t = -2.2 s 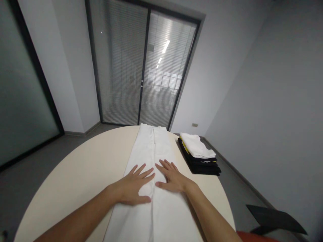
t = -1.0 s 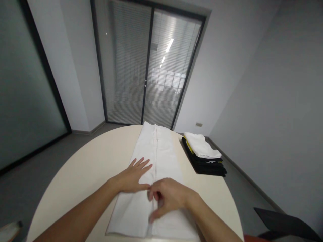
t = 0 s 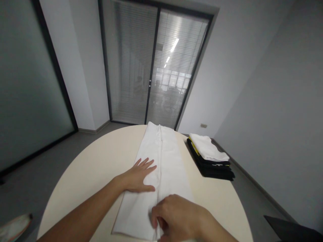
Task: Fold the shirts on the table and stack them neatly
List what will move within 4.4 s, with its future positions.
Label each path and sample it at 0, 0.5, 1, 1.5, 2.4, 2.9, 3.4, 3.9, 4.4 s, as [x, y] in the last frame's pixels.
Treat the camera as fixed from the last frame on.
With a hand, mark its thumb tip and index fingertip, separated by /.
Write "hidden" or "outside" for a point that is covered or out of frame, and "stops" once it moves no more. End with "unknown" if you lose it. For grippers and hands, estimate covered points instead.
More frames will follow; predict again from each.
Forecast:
white shirt: [159, 175] [161, 171] [161, 165] [161, 161] [164, 171] [159, 179] [159, 183] [157, 188] [156, 191]
right hand: outside/[154, 230] [164, 203]/[159, 197] [174, 167]/[167, 171] [176, 172]/[176, 174] [181, 169]/[178, 169] [180, 192]/[182, 190] [176, 170]/[175, 169] [180, 181]/[180, 183] [173, 174]/[173, 171]

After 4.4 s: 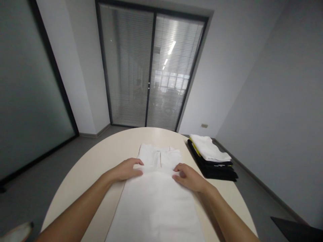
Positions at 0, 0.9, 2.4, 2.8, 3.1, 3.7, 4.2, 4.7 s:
white shirt: [157, 195] [158, 199] [158, 199] [158, 202] [158, 199] [158, 187] [156, 174] [158, 169]
left hand: [141, 173]/[143, 168] [142, 178]/[143, 177] [140, 158]/[138, 153] [138, 157]/[138, 151] [153, 173]/[151, 162] [157, 177]/[157, 163] [157, 179]/[158, 165] [162, 200]/[164, 175]
right hand: [175, 177]/[175, 174] [178, 179]/[178, 180] [179, 160]/[178, 157] [180, 159]/[178, 157] [162, 178]/[164, 165] [161, 173]/[162, 161] [158, 179]/[160, 166] [163, 172]/[163, 163]

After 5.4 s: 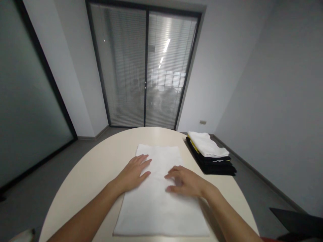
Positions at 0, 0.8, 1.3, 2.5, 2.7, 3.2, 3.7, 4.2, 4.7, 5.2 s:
white shirt: [159, 187] [160, 196] [161, 194] [161, 186] [161, 186] [163, 182] [161, 181] [161, 175] stops
left hand: [149, 173]/[152, 163] [135, 162]/[134, 156] [135, 161]/[136, 160] [137, 151]/[137, 151] [137, 152]/[138, 150] [134, 163]/[140, 163] [140, 178]/[144, 175] [136, 182]/[139, 178] [144, 164]/[143, 165] [150, 186]/[151, 162]
right hand: [168, 191]/[164, 177] [177, 165]/[175, 161] [180, 159]/[179, 159] [188, 155]/[187, 154] [188, 157]/[183, 153] [191, 169]/[187, 166] [189, 186]/[189, 180] [190, 187]/[188, 178] [183, 169]/[185, 174] [174, 178]/[173, 158]

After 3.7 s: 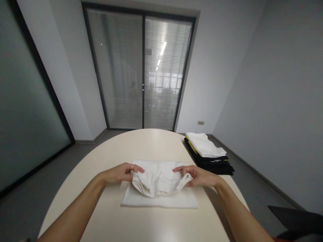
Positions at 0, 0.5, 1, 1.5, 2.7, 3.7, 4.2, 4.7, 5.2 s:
white shirt: [159, 183] [159, 177] [160, 176] [160, 177] [163, 174] [167, 184] [168, 185] [170, 183] [189, 150]
left hand: [138, 180]/[142, 178] [135, 185]/[137, 181] [142, 166]/[142, 167] [148, 189]/[149, 164] [155, 185]/[159, 167] [152, 170]/[148, 159] [157, 178]/[156, 159] [158, 182]/[159, 164] [155, 176]/[152, 163]
right hand: [186, 187]/[187, 181] [188, 188]/[186, 179] [180, 170]/[183, 175] [172, 180]/[171, 160] [169, 174]/[166, 162] [174, 166]/[176, 166] [176, 163]/[177, 162] [177, 162]/[177, 158] [184, 132]/[182, 127]

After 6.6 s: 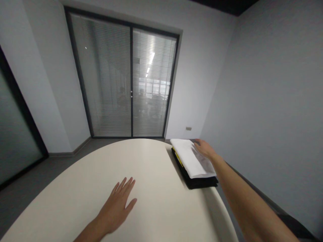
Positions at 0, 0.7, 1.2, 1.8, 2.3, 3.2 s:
left hand: [136, 199]/[136, 182] [136, 199]/[136, 183] [135, 189]/[135, 181] [138, 187]/[135, 175] unknown
right hand: [193, 144]/[195, 141] [172, 150]/[172, 146] [148, 188]/[153, 172] [148, 188]/[153, 172] unknown

